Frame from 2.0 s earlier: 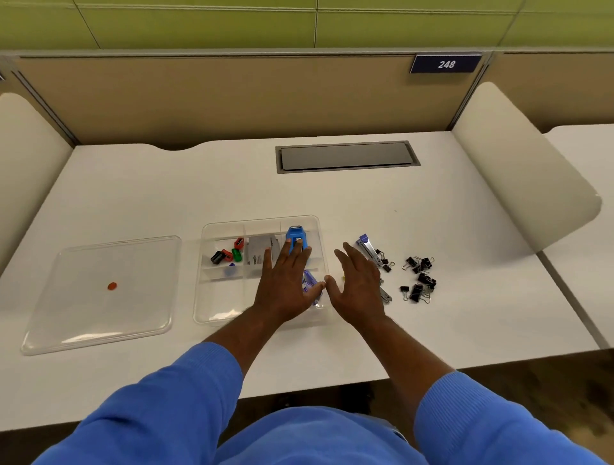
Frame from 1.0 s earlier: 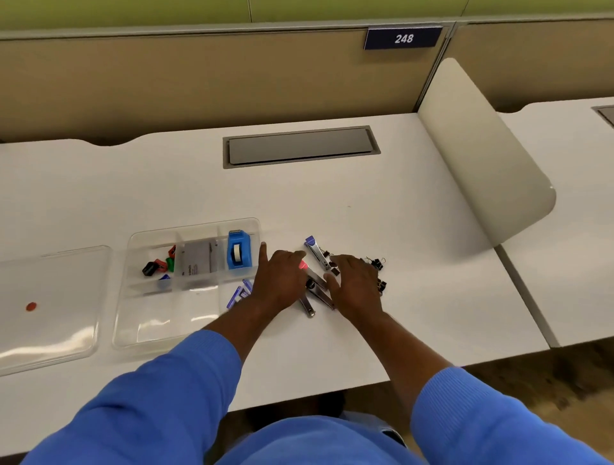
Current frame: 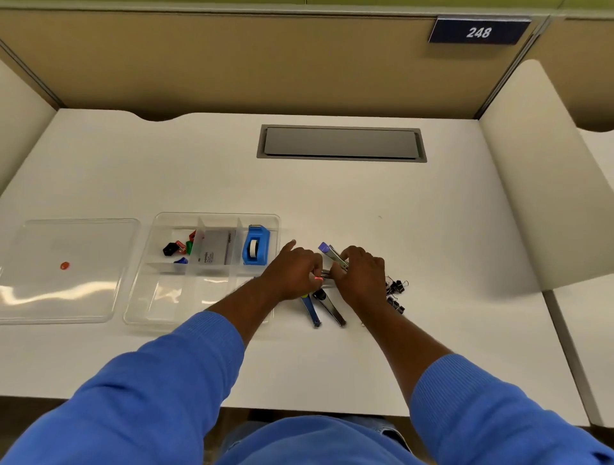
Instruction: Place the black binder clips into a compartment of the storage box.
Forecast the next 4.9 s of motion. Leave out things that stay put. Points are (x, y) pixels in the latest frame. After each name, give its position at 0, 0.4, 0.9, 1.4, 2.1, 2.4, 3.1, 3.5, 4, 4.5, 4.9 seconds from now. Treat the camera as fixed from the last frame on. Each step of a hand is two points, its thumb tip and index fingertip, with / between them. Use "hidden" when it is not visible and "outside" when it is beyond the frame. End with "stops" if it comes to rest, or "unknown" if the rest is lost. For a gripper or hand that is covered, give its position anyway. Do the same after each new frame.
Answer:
blue-tipped mini stapler: (334, 255) (316, 242) (249, 257) (206, 299) (208, 292) (195, 286) (197, 299) stops
pink-tipped mini stapler: (321, 278) (300, 258) (217, 269) (199, 300) hidden hidden (219, 301) stops
yellow-tipped mini stapler: hidden hidden hidden (280, 311) (280, 311) (280, 311) hidden hidden (314, 311) (327, 298) (326, 294)
green and black mini staplers: (321, 309) (321, 309) (321, 309) (321, 309) (321, 309) (321, 309) (321, 309) (324, 304) (327, 298) (344, 290) (343, 289)
left hand: (321, 280)/(316, 276) (298, 268)/(293, 254) (204, 287)/(194, 274) (194, 309)/(179, 298) (190, 317)/(186, 274) (183, 323)/(178, 274) (190, 309)/(183, 254) (267, 309)/(260, 254) (314, 308)/(314, 292) (322, 289)/(319, 283) (329, 303)/(313, 286)
right hand: (338, 266)/(343, 265) (324, 252)/(325, 249) (246, 271)/(250, 272) (203, 307)/(205, 310) (201, 298)/(209, 299) (189, 289)/(202, 290) (224, 291)/(236, 271) (292, 296)/(300, 274) (334, 307)/(332, 287) (355, 295)/(351, 280) (341, 299)/(349, 281)

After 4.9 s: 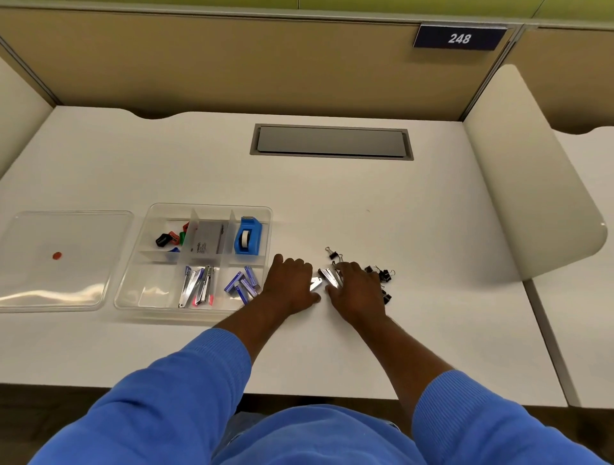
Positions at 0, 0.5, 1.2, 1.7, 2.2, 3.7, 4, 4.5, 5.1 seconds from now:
yellow-tipped mini stapler: (316, 283) (307, 257) (179, 258) (159, 272) (165, 263) hidden hidden hidden hidden
green and black mini staplers: (332, 277) (330, 259) (232, 262) (213, 273) (205, 281) hidden hidden hidden hidden
bunch of black binder clips: (359, 310) (359, 310) (359, 310) (359, 310) (359, 310) (359, 310) (359, 310) (359, 310) (367, 300)
left hand: (318, 291)/(303, 275) (309, 262)/(298, 265) (186, 265)/(175, 266) (168, 274)/(154, 278) (175, 266)/(165, 269) (228, 277)/(227, 235) (282, 276)/(281, 233) (350, 298)/(351, 264) (371, 302)/(368, 296)
right hand: (329, 286)/(338, 269) (328, 270)/(333, 256) (207, 273)/(216, 258) (187, 282)/(205, 271) (165, 283)/(182, 269) (232, 278)/(261, 246) (283, 277)/(311, 250) (369, 294)/(374, 265) (387, 299)/(387, 294)

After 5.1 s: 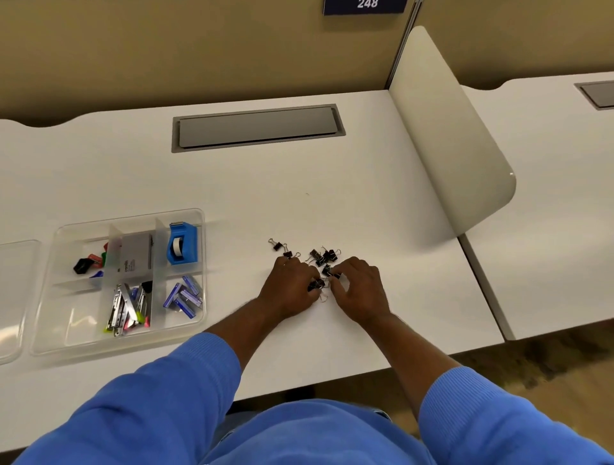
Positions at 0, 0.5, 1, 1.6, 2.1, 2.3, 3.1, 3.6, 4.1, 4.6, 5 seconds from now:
bunch of black binder clips: (316, 285) (302, 270) (203, 266) (76, 309) (78, 312) (78, 313) (80, 319) stops
bunch of black binder clips: (331, 273) (328, 255) (219, 254) (99, 296) (96, 301) (95, 303) (91, 311) stops
small black binder clip: (300, 293) (300, 293) (300, 293) (300, 293) (300, 293) (300, 293) (300, 293) (300, 293) (300, 288) (265, 273) (181, 270)
black binder clip: hidden hidden (344, 284) (344, 284) (344, 284) (344, 284) (344, 284) (344, 284) (343, 283) (292, 270) (200, 260)
left hand: (319, 286)/(315, 281) (299, 266)/(291, 266) (195, 264)/(188, 263) (52, 308)/(52, 311) (58, 306)/(56, 284) (78, 304)/(66, 266) (233, 280)/(226, 239) (295, 299)/(297, 266) (298, 291)/(301, 287) (266, 276)/(270, 268) (185, 272)/(185, 267)
right hand: (334, 280)/(333, 276) (326, 255)/(326, 256) (215, 251)/(211, 250) (65, 302)/(70, 300) (76, 303)/(82, 285) (82, 305)/(98, 271) (239, 280)/(255, 249) (331, 286)/(330, 258) (346, 289)/(337, 277) (292, 272)/(283, 265) (201, 264)/(191, 258)

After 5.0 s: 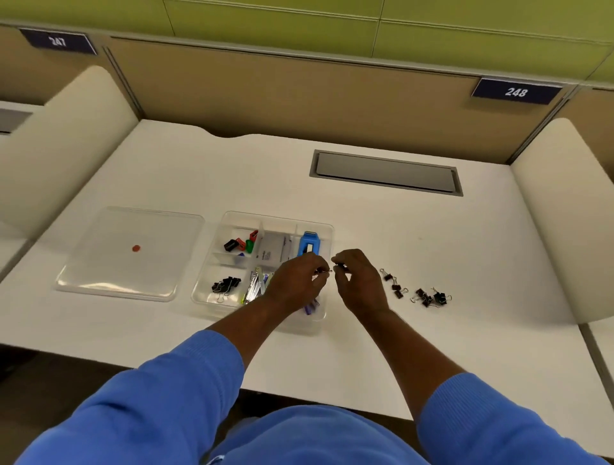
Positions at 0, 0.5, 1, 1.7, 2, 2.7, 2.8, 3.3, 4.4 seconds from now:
small black binder clip: (322, 270) (241, 270) hidden hidden hidden hidden hidden hidden hidden
black binder clip: (341, 267) (256, 267) hidden hidden hidden hidden hidden hidden hidden
bunch of black binder clips: (423, 297) (423, 297) (423, 297) (423, 297) (423, 297) (422, 298) (423, 297) (432, 298) (296, 250)
bunch of black binder clips: (440, 298) (440, 298) (440, 298) (440, 298) (439, 298) (438, 298) (440, 297) (455, 300) (320, 250)
left hand: (327, 273)/(326, 269) (240, 272)/(235, 269) (221, 268)/(218, 256) (347, 268)/(342, 248) (390, 288)/(389, 269) (427, 305)/(430, 281) (429, 306)/(430, 282) (432, 300)/(433, 293) (296, 257)/(301, 249)
right hand: (340, 270)/(335, 263) (249, 272)/(248, 265) (227, 271)/(231, 257) (348, 278)/(357, 260) (410, 294)/(412, 273) (442, 306)/(434, 289) (441, 304)/(435, 291) (452, 306)/(450, 294) (313, 257)/(315, 245)

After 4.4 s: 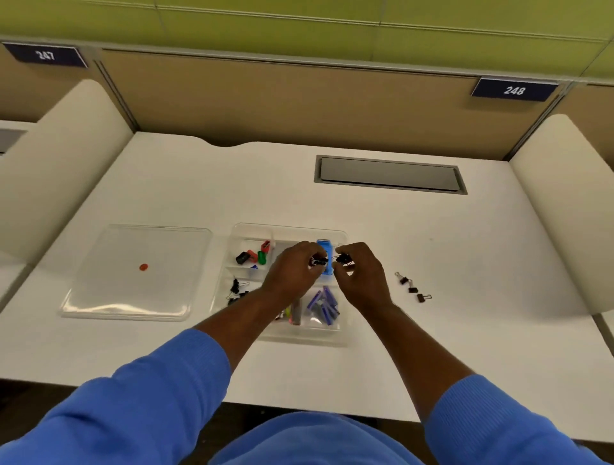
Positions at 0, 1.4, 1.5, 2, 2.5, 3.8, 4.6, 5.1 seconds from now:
pair of small black binder clips: (408, 285) (408, 285) (408, 285) (408, 285) (408, 285) (400, 277) (275, 265) (228, 286)
small black binder clip: (421, 297) (421, 297) (421, 297) hidden hidden (416, 283) (289, 263) (235, 285)
left hand: (320, 268)/(325, 259) (267, 286)/(267, 258) (282, 285)/(280, 254) (373, 283)/(373, 259) (403, 288)/(409, 266) (403, 278)/(406, 273) (279, 268)/(282, 262) (226, 288)/(232, 278)
right hand: (337, 267)/(338, 254) (267, 292)/(282, 260) (282, 291)/(297, 259) (383, 292)/(390, 276) (420, 304)/(417, 288) (420, 289)/(412, 279) (289, 267)/(282, 261) (239, 287)/(236, 281)

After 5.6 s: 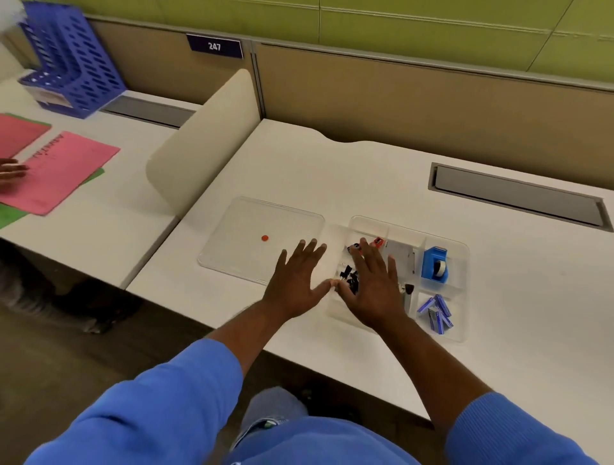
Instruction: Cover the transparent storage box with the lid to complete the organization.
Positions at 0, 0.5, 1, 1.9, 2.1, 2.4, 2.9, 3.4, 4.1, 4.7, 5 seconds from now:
clear plastic lid with red dot: (263, 241) (263, 241) (268, 244) (280, 232) (302, 230) (351, 248) (398, 271) (402, 275) (399, 277) stops
left hand: (332, 281)/(323, 244) (257, 253)/(250, 223) (227, 240)/(218, 220) (220, 218)/(225, 212) (242, 217)/(246, 211) (287, 231)/(290, 224) (333, 258)/(334, 248) (336, 263)/(337, 251) (368, 243)/(355, 218) (379, 242)/(365, 218) (381, 240)/(366, 218)
right hand: (335, 279)/(353, 246) (276, 258)/(300, 228) (287, 257)/(312, 246) (329, 234)/(334, 230) (355, 236)/(361, 226) (414, 258)/(420, 247) (474, 287)/(477, 273) (471, 293)/(475, 281) (448, 263)/(469, 249) (439, 251)/(458, 241) (440, 251)/(458, 241)

